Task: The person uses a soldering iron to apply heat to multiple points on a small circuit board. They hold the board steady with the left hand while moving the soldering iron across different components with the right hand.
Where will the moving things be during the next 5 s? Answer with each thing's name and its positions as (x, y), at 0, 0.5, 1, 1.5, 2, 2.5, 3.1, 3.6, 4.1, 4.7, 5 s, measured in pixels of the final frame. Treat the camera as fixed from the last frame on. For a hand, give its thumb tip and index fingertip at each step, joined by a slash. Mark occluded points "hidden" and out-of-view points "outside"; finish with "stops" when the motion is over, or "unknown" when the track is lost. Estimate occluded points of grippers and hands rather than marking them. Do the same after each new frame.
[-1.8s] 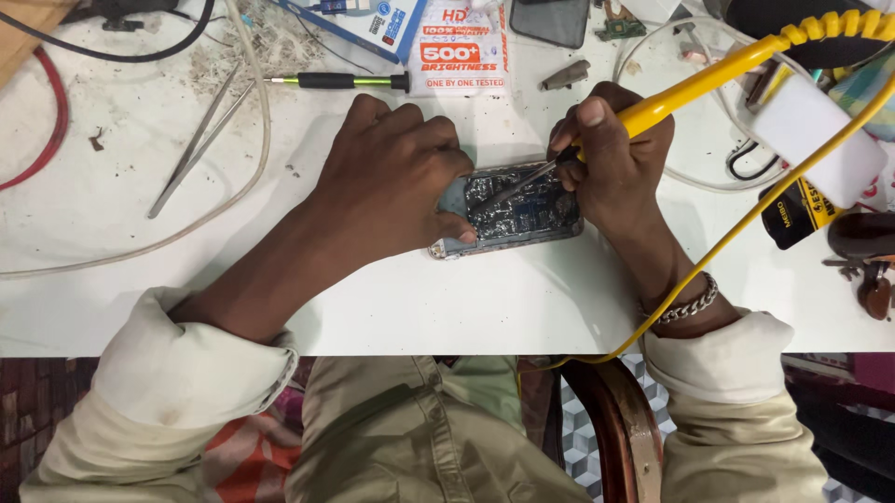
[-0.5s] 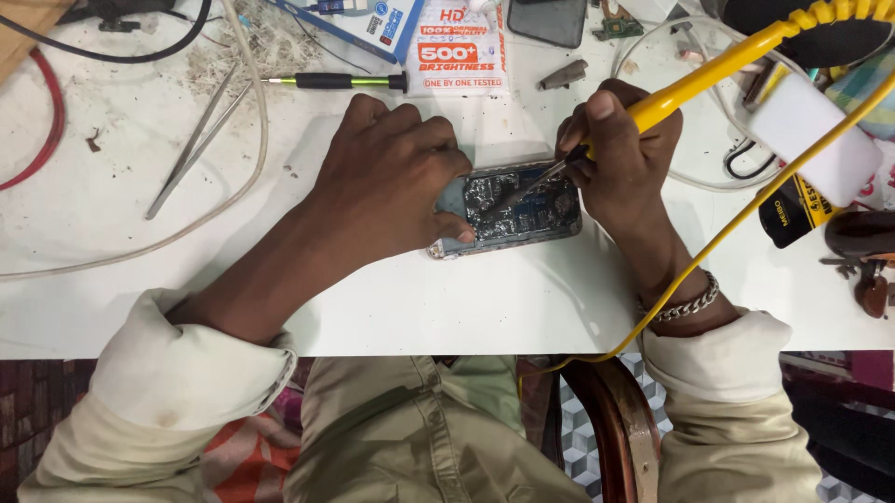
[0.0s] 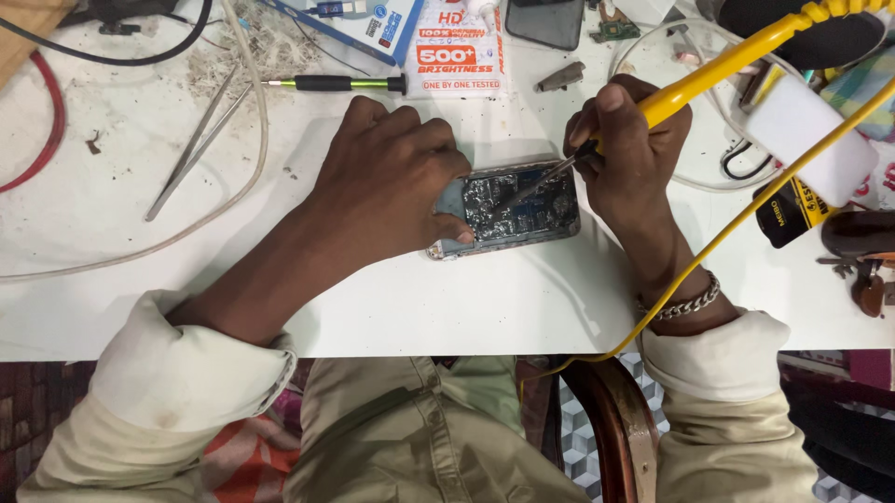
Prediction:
yellow soldering iron: (656, 109) (662, 107) (667, 106) (677, 101) (692, 97) (694, 95) (705, 99) (706, 105) (706, 102) (709, 102) (719, 100)
right hand: (615, 87)/(592, 141) (620, 86)/(597, 136) (621, 84)/(607, 135) (632, 78)/(616, 122) (646, 75)/(635, 110) (648, 68)/(639, 115) (660, 73)/(646, 124) (658, 94)/(664, 96) (660, 78)/(654, 113) (660, 79)/(653, 129) (668, 79)/(662, 100)

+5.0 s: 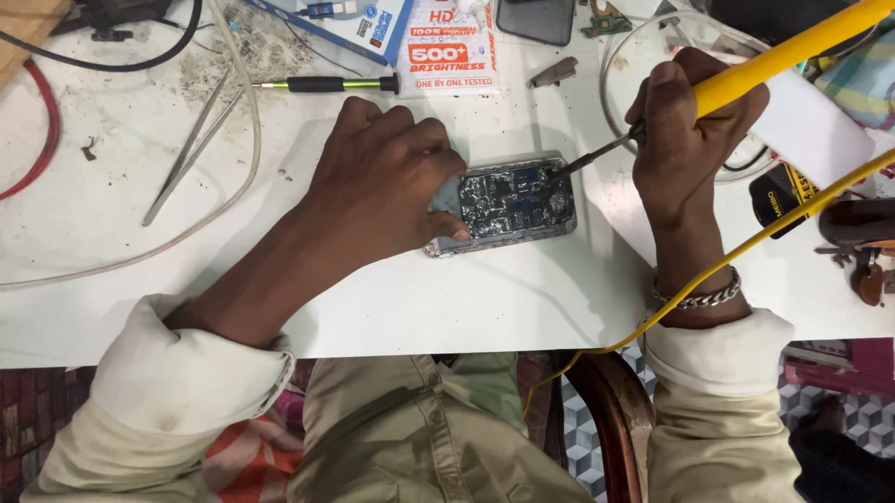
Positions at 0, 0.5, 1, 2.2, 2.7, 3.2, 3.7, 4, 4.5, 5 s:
yellow soldering iron: (712, 95) (716, 97) (714, 98) (697, 103) (690, 107) (688, 104) (691, 100) (695, 98) (701, 93) (704, 90)
left hand: (455, 241)/(452, 177) (455, 239)/(452, 175) (456, 240)/(453, 177) (458, 242)/(471, 180) stops
right hand: (660, 75)/(655, 95) (670, 71)/(664, 97) (666, 86)/(692, 81) (644, 106)/(642, 151) (638, 108)/(635, 150) (634, 92)/(640, 151) (641, 87)/(648, 147) (647, 82)/(644, 135) (658, 76)/(659, 137) (661, 73)/(655, 104)

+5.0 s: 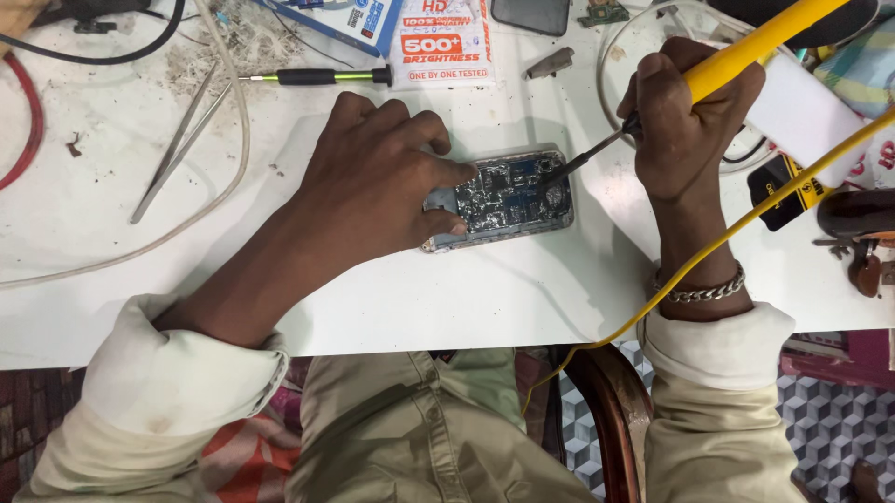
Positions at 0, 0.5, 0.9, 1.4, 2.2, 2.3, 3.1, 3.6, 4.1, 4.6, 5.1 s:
yellow soldering iron: (702, 80) (704, 79) (706, 77) (709, 74) (710, 71) (711, 73) (708, 74) (715, 74) (706, 78) (707, 79) (723, 81)
right hand: (659, 63)/(653, 95) (662, 61)/(663, 74) (664, 61)/(678, 63) (670, 60)/(685, 52) (670, 60)/(689, 58) (670, 59)/(684, 60) (669, 66)/(684, 62) (672, 57)/(667, 106) (665, 56)/(650, 92) (668, 48)/(654, 93) (680, 58)/(672, 72)

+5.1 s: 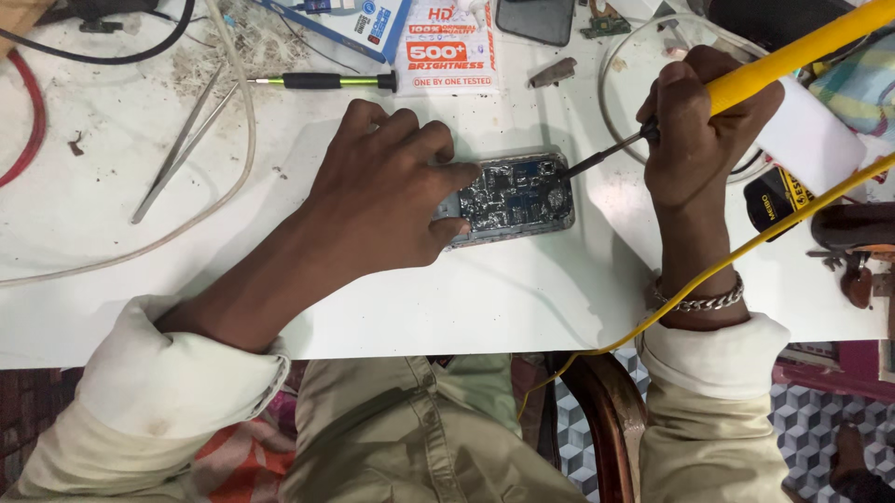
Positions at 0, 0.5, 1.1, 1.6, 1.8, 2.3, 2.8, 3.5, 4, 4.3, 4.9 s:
yellow soldering iron: (724, 92) (713, 81) (715, 89) (731, 99) (721, 96) (709, 88) (719, 93) (708, 86) (700, 96) (698, 105) (706, 116)
left hand: (460, 233)/(471, 176) (459, 234)/(471, 177) (468, 246)/(461, 166) (467, 248)/(444, 177) (468, 249)/(445, 172) (461, 250)/(480, 169) (466, 249)/(474, 182) (466, 247)/(473, 184) (467, 250)/(466, 184) (464, 248)/(466, 186) (460, 219)/(472, 168)
right hand: (682, 69)/(674, 82) (667, 64)/(656, 108) (673, 69)/(661, 129) (687, 82)/(698, 89) (673, 72)/(672, 96) (663, 69)/(650, 106) (677, 62)/(666, 123) (662, 62)/(645, 100) (652, 66)/(634, 127) (647, 81)/(633, 137) (663, 88)/(643, 140)

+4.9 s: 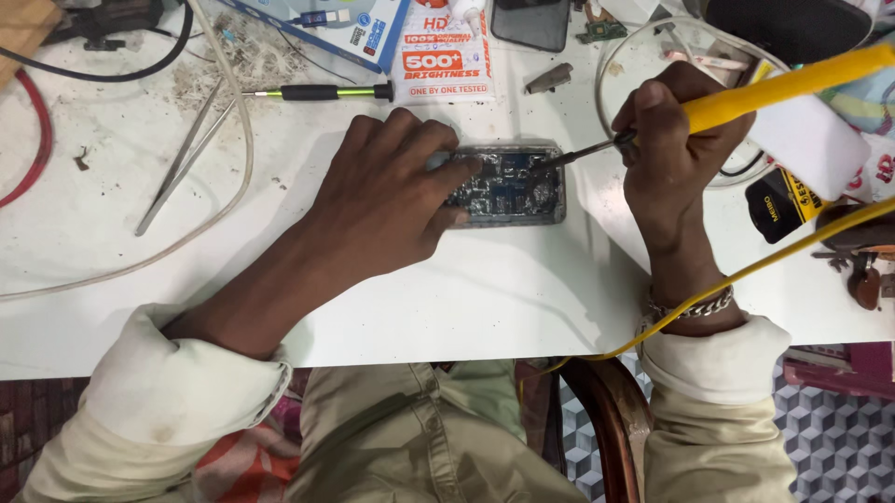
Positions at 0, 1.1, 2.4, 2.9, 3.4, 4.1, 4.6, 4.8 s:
yellow soldering iron: (702, 113) (712, 131) (720, 134) (725, 137) (735, 119) (729, 92) (729, 107) (732, 102)
opened phone with exposed circuit board: (489, 186) (504, 208) (513, 214) (520, 199) (516, 195) (518, 193) stops
left hand: (459, 220)/(470, 169) (481, 229)/(469, 172) (481, 222)/(472, 177) (495, 223)/(489, 161) (491, 219)/(487, 160) (489, 216)/(486, 160) (483, 214)/(482, 160) (483, 209)/(481, 158)
right hand: (658, 86)/(640, 138) (666, 97)/(646, 144) (675, 105)/(648, 145) (685, 96)/(654, 136) (698, 78)/(663, 123) (688, 52)/(643, 108) (699, 62)/(642, 114) (702, 66)/(642, 109)

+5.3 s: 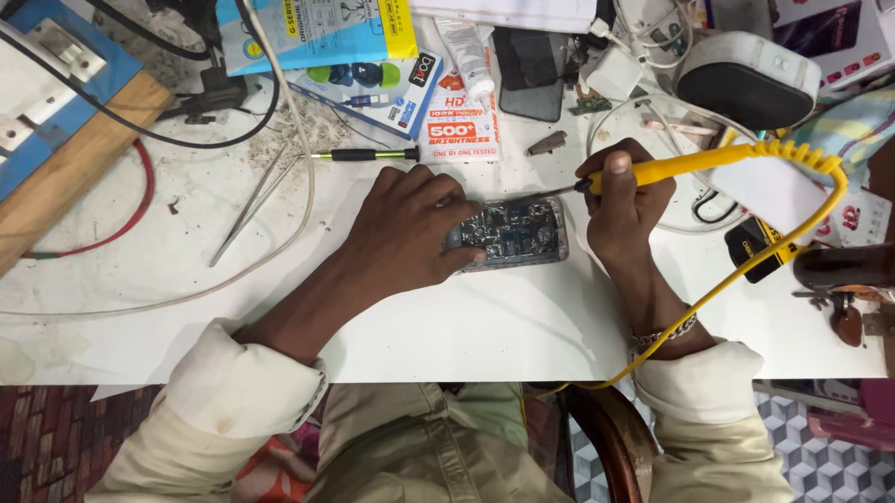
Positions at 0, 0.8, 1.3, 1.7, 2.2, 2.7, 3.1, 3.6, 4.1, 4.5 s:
yellow soldering iron: (646, 172) (659, 167) (652, 161) (654, 165) (656, 165) (651, 166) (655, 162) (613, 149) (599, 154) (597, 154)
left hand: (477, 264)/(474, 213) (477, 260)/(472, 214) (477, 260)/(473, 216) (478, 260)/(472, 216) (477, 260)/(475, 213) (475, 260)/(471, 216) (475, 261)/(474, 215) (482, 238)/(484, 220) (476, 238)/(476, 233) (474, 243)/(473, 238)
right hand: (626, 152)/(587, 176) (638, 142)/(600, 176) (621, 139)/(597, 174) (623, 141)/(596, 179) (625, 142)/(596, 179) (620, 143)/(595, 182) (624, 139)/(597, 178) (624, 113)/(592, 157) (606, 118)/(573, 162) (608, 116)/(572, 163)

